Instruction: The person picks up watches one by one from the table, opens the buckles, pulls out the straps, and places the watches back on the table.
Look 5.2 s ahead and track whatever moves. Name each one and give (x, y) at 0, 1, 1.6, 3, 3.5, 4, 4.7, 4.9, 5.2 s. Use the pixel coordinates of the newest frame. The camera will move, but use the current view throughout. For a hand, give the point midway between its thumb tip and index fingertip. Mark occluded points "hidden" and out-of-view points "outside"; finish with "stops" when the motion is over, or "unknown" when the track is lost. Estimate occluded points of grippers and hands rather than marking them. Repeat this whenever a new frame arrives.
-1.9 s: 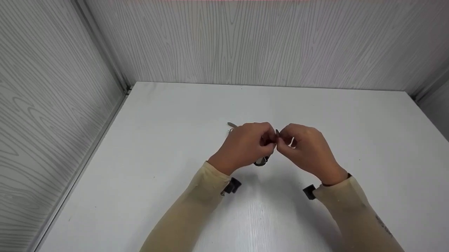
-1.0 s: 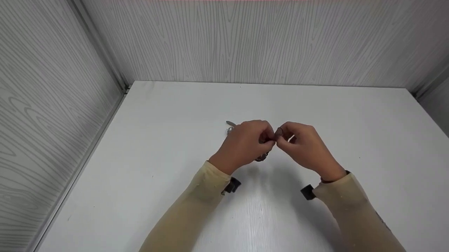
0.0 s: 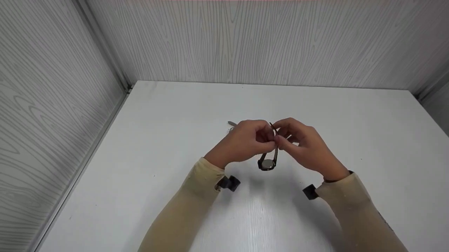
dark-strapped wristwatch: (267, 163) (269, 157) (269, 153) (273, 150) (274, 148) (275, 140) (278, 143) (280, 142) (282, 146)
left hand: (270, 141) (270, 138) (275, 132) (275, 125) (271, 120) (266, 111) (270, 118) (274, 120) (274, 124)
right hand: (269, 131) (272, 128) (275, 128) (274, 128) (277, 126) (284, 120) (285, 120) stops

